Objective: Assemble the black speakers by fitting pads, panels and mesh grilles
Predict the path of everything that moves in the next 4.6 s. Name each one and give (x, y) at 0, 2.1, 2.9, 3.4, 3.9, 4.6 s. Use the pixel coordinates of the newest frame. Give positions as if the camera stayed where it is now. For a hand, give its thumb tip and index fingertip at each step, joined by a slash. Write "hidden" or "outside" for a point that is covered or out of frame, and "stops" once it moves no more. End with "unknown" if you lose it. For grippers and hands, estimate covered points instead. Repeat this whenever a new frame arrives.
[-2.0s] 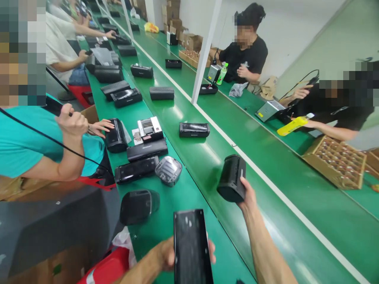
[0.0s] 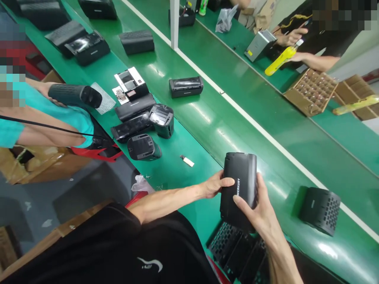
black speaker body: (239, 189) (198, 222) (197, 221) (207, 217) (217, 216) (204, 232)
black perforated grille panel: (224, 192) hidden hidden hidden hidden (197, 242)
left hand: (234, 182)/(239, 175) (183, 206)/(186, 184) (184, 205)/(186, 186) (186, 193)/(192, 181) (204, 201)/(211, 182) (185, 215)/(194, 190)
right hand: (235, 200)/(258, 178) (211, 243)/(217, 222) (207, 244)/(214, 227) (222, 246)/(239, 228) (210, 237)/(223, 205) (207, 262)/(219, 239)

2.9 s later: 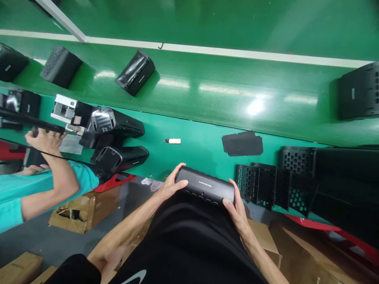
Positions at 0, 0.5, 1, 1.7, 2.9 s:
black speaker body: (205, 188) (209, 181) (214, 176) (209, 195) (257, 77)
black perforated grille panel: hidden hidden hidden (204, 207) (261, 77)
left hand: (187, 182)/(185, 165) (183, 172)/(187, 157) (190, 172)/(198, 148) (186, 191)/(189, 165) (215, 137)/(212, 139)
right hand: (225, 199)/(230, 181) (235, 195)/(249, 169) (221, 194)/(220, 161) (227, 215)/(235, 189) (265, 85)/(255, 97)

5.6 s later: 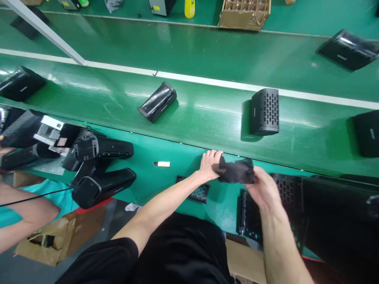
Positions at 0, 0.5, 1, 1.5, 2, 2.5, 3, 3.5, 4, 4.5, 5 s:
black perforated grille panel: (196, 192) (196, 192) (196, 192) (196, 192) (196, 192) (196, 192) (190, 195) (196, 204) (197, 198) (198, 197) (200, 195)
thin black mesh pad: (236, 171) (225, 188) (227, 188) (199, 204) (193, 202) (193, 193) (193, 195) (201, 202) (201, 195) (202, 194) (204, 193)
left hand: (225, 168)/(222, 153) (233, 169)/(232, 159) (216, 172)/(210, 181) (198, 191)/(204, 193) (190, 189)/(195, 189) (183, 184)/(183, 185) (183, 179)/(182, 178) (184, 191)/(186, 176) (185, 188)/(187, 171) stops
right hand: (255, 168)/(253, 169) (241, 181)/(240, 179) (241, 185)/(237, 184) (218, 196)/(211, 189) (203, 198)/(202, 194) (202, 187)/(208, 191) (210, 186)/(214, 189) (219, 200)/(227, 188) (220, 196)/(227, 186) (224, 192)/(227, 188) (225, 190)/(228, 187)

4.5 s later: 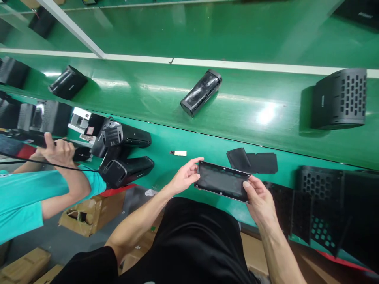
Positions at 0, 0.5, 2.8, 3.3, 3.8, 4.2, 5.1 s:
black speaker body: (201, 92) (201, 92) (200, 92) (203, 112) (213, 177) (208, 188) (184, 175)
black perforated grille panel: (222, 181) (224, 180) (152, 142) (139, 146) (181, 166) (186, 185) (189, 166)
thin black mesh pad: (222, 181) (223, 180) (186, 150) (180, 146) (207, 156) hidden hidden
left hand: (201, 176)/(204, 159) (204, 177)/(204, 158) (169, 137)/(198, 137) (160, 138)/(189, 131) (191, 147)/(218, 146) (207, 158)/(234, 150) (210, 147)/(213, 142)
right hand: (245, 181)/(247, 178) (246, 179)/(247, 177) (202, 92)/(217, 83) unknown

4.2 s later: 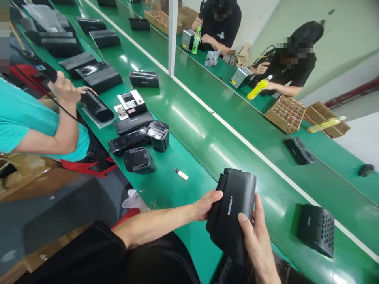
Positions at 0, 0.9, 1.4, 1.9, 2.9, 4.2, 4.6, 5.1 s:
black speaker body: (233, 211) (226, 192) (248, 219) (218, 252) (238, 230) (222, 231) (264, 194) (293, 180)
black perforated grille panel: (218, 201) (214, 184) hidden hidden hidden (219, 236) (271, 193) (300, 182)
left hand: (220, 192)/(235, 197) (220, 185)/(217, 182) (206, 210)/(213, 180) (186, 233)/(189, 211) (199, 195)/(205, 209) (192, 207)/(192, 196) (226, 176)/(218, 167) (217, 203)/(216, 201)
right hand: (240, 211)/(256, 197) (218, 218)/(248, 214) (230, 264)/(240, 238) outside/(216, 268) (206, 253)/(225, 222) unknown

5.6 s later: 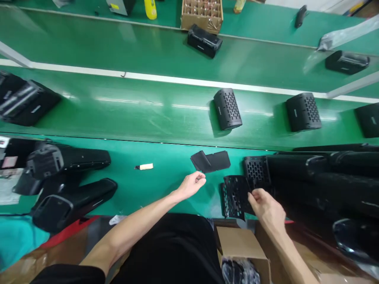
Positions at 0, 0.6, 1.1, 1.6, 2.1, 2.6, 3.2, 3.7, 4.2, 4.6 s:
black perforated grille panel: (239, 194) (180, 188) stops
thin black mesh pad: (201, 161) (203, 161) (206, 159) (207, 159) (273, 156) (204, 182) (186, 189) (199, 190) (181, 201) (186, 199)
left hand: (204, 180)/(205, 179) (182, 173)/(184, 170) (194, 165)/(194, 164) (196, 161)/(192, 154) (196, 160)/(192, 150) (198, 177)/(198, 171) (181, 187)/(178, 174) (183, 187)/(184, 183) (181, 189)/(185, 185) (178, 186)/(181, 183)
right hand: (245, 194)/(246, 198) (207, 162)/(208, 163) (209, 160)/(211, 164) (208, 160)/(207, 163) (273, 154)/(276, 158) (218, 179)/(215, 178) (198, 184)/(197, 181) (198, 189)/(198, 184) (204, 186)/(198, 186) (195, 191)/(197, 192)

